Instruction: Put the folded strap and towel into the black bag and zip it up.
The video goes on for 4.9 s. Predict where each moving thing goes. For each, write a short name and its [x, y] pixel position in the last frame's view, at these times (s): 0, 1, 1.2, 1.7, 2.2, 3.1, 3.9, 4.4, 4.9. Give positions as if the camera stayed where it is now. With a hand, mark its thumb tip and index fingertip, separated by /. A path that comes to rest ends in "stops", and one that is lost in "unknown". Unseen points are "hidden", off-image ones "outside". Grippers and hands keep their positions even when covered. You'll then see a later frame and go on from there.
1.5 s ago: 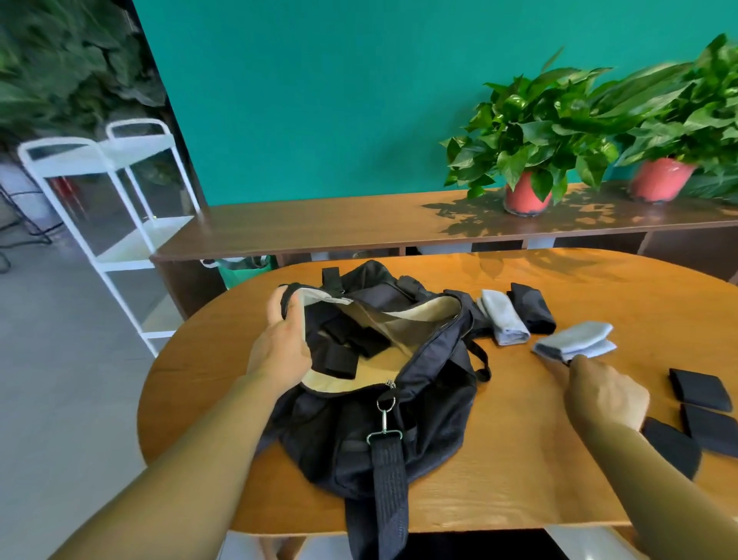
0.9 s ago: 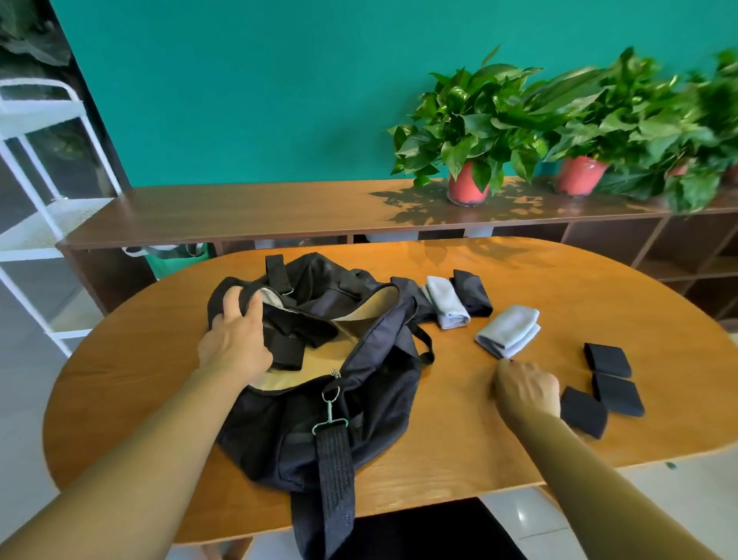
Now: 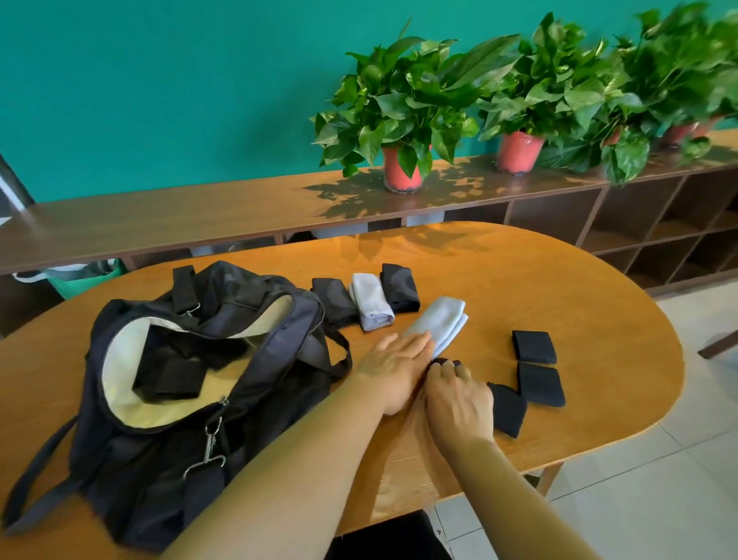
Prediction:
black duffel bag: [196, 393] [196, 393] [196, 393] [196, 393] [196, 393] [192, 403] [191, 371] [196, 393] [211, 395]
folded black strap: [444, 366] [442, 332] [447, 335] [457, 343] [468, 351] hidden hidden hidden hidden
folded black strap: [506, 410] [506, 410] [506, 410] [506, 410] [506, 410] [506, 410] [506, 410] [506, 410] [469, 402]
folded light grey towel: [438, 323] [433, 321] [423, 332] [437, 331] [431, 317] [424, 320] stops
left hand: [404, 376]/[433, 333] [299, 311]/[344, 260] [271, 323]/[306, 271] [408, 364]/[426, 325] [409, 344]/[426, 320] [120, 354]/[151, 335] [98, 358]/[103, 282] [129, 370]/[139, 298] [160, 366]/[168, 308]
right hand: [446, 425]/[439, 411] [459, 342]/[450, 347] [440, 354]/[431, 364] [452, 423]/[440, 395] [487, 398]/[482, 383] [246, 396]/[218, 385] [154, 377]/[138, 332] [252, 390]/[226, 356] [465, 428]/[490, 390]

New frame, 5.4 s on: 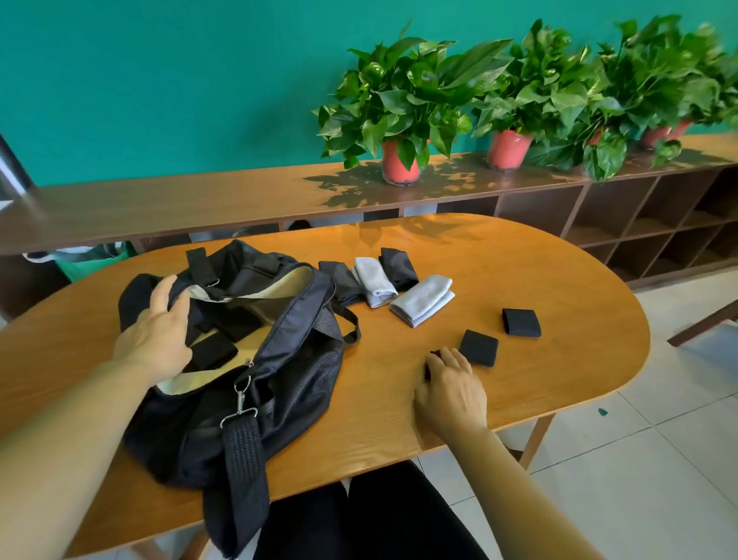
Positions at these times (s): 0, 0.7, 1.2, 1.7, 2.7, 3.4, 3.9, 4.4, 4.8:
black duffel bag: [236, 360] [244, 362] [237, 347] [236, 344] [234, 360] [233, 363] [242, 360] [238, 360] [235, 360]
folded black strap: [432, 364] [359, 319] hidden hidden hidden hidden hidden hidden hidden
folded black strap: [479, 348] [479, 348] [479, 348] [479, 348] [479, 348] [480, 332] [413, 295] hidden hidden
left hand: [175, 342]/[181, 286] [163, 336]/[170, 280] [141, 314]/[135, 252] [142, 320]/[139, 255] [166, 351]/[169, 287] [182, 350]/[179, 295] [161, 354]/[160, 291] [154, 359]/[160, 292] [146, 351]/[158, 288]
right hand: [423, 373]/[427, 370] [353, 332]/[351, 311] [207, 345]/[216, 300] [212, 327]/[208, 291] [336, 318]/[320, 297] [480, 344]/[480, 331] [435, 317]/[421, 298] [221, 374]/[202, 338] [206, 356]/[198, 324]

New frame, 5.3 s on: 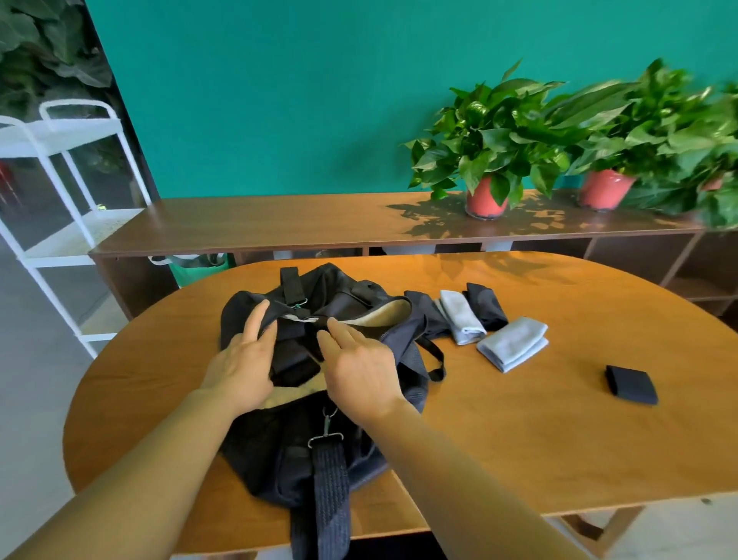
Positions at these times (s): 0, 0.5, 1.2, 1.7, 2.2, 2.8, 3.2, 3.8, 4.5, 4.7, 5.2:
folded black strap: [632, 384] [627, 384] [621, 382] [580, 396] [487, 347] hidden hidden hidden hidden hidden hidden
left hand: [261, 371]/[274, 312] [273, 371]/[279, 318] [270, 372]/[282, 335] [289, 355]/[298, 325] [268, 343]/[276, 288] [293, 355]/[278, 286] [307, 375]/[279, 298] [288, 367]/[283, 291] [263, 361]/[284, 292] [266, 359]/[291, 293] [427, 334]/[447, 286]
right hand: [338, 379]/[330, 356] [633, 394]/[631, 353] [635, 400]/[627, 371] [593, 407]/[581, 412] [508, 373]/[491, 347] [326, 354]/[315, 322] [321, 349]/[314, 332] [308, 347]/[311, 320] [289, 362]/[284, 325] [296, 363]/[289, 325] [478, 360]/[462, 352]

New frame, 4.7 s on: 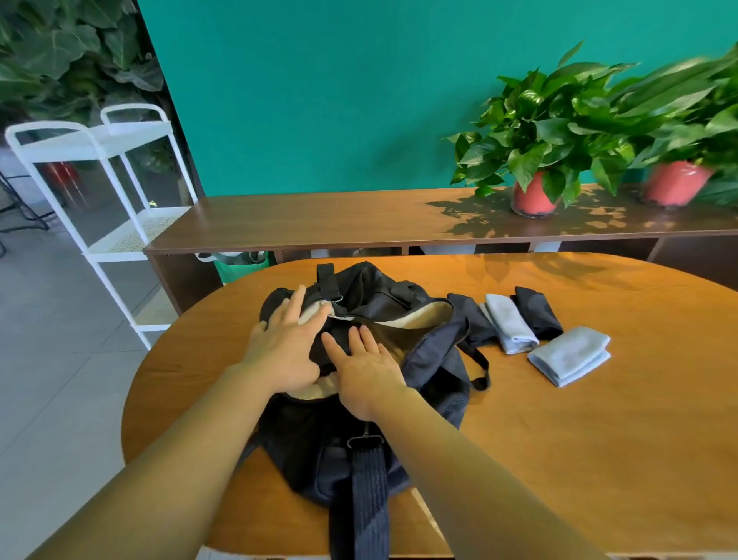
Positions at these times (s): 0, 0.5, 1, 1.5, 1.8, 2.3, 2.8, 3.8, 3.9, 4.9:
folded light grey towel: [570, 354] [570, 354] [568, 353] [551, 376] [541, 393] [410, 359] [335, 387] [331, 387] [331, 393] [339, 393]
left hand: [304, 362]/[329, 295] [473, 344]/[496, 292] [528, 376]/[545, 336] [509, 373]/[541, 337] [358, 367]/[376, 341] [315, 404]/[342, 375] [304, 408]/[313, 409] [312, 411]/[321, 415] [308, 416]/[317, 421] [315, 399]/[327, 376]
right hand: [334, 367]/[326, 327] [529, 373]/[510, 364] [580, 369]/[560, 335] [605, 434]/[592, 402] [574, 409]/[550, 384] [454, 373]/[429, 356] [375, 404]/[354, 393] [339, 398]/[349, 394] [343, 398]/[362, 399] [369, 376]/[355, 371]

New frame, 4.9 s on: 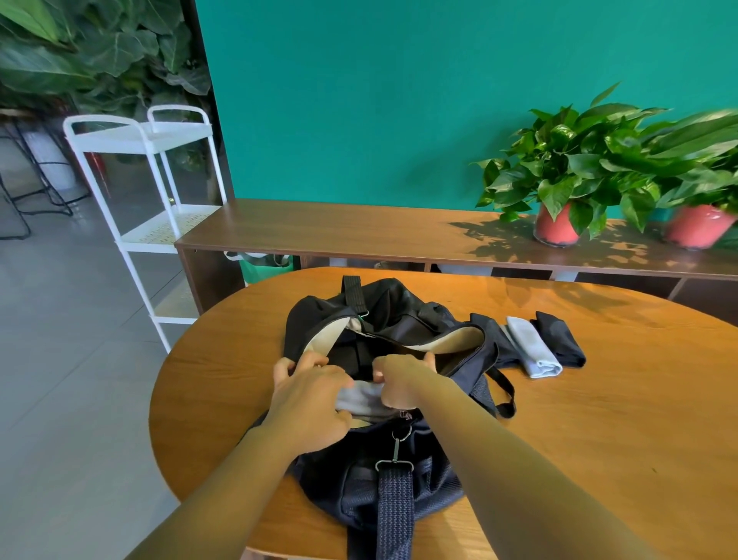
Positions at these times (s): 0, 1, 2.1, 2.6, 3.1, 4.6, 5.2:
black duffel bag: [386, 398] [386, 397] [394, 400] [385, 399] [387, 406] [395, 419] [398, 413]
folded light grey towel: [363, 400] [385, 393] [385, 393] [385, 393] hidden hidden hidden
folded light grey towel: [532, 346] [532, 346] [541, 350] [386, 364] [387, 400] [390, 409] [371, 421]
left hand: [343, 402]/[355, 382] [339, 379]/[364, 376] [360, 391]/[372, 406] [377, 424]/[391, 407] [368, 402]/[387, 400] [376, 421]/[355, 411] [466, 315]/[467, 327]
right hand: [394, 385]/[379, 380] [429, 354]/[419, 362] [571, 371]/[568, 369] [436, 371]/[419, 360] [428, 392]/[408, 409] [436, 402]/[448, 398] [546, 354]/[560, 371]

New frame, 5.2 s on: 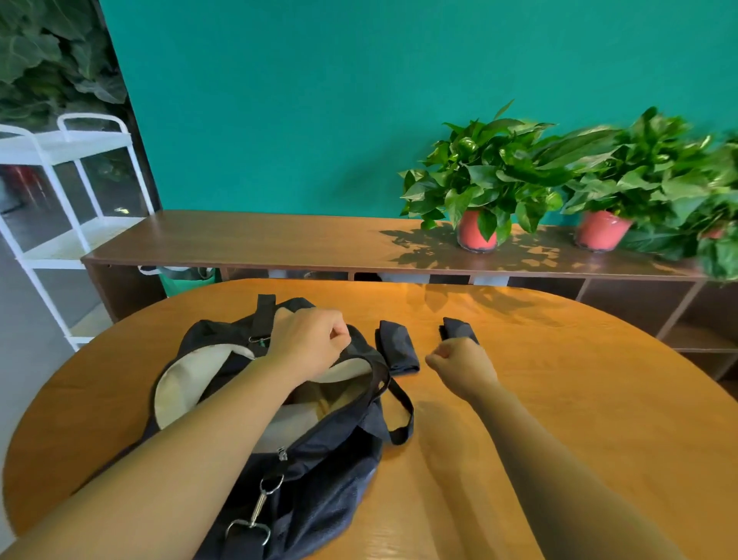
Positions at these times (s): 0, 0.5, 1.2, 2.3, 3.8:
black duffel bag: [271, 427] [274, 407] [274, 437] [291, 422] [249, 401]
folded dark grey towel: [397, 346] [395, 344] [311, 322] [240, 411] hidden
left hand: [345, 324]/[346, 336] [337, 317]/[337, 325] [233, 316]/[232, 326] [205, 447]/[205, 389] [439, 319]/[443, 312]
right hand: [432, 358]/[442, 374] [399, 356]/[417, 361] [329, 314]/[332, 305] [243, 444]/[236, 428] [481, 350]/[471, 341]

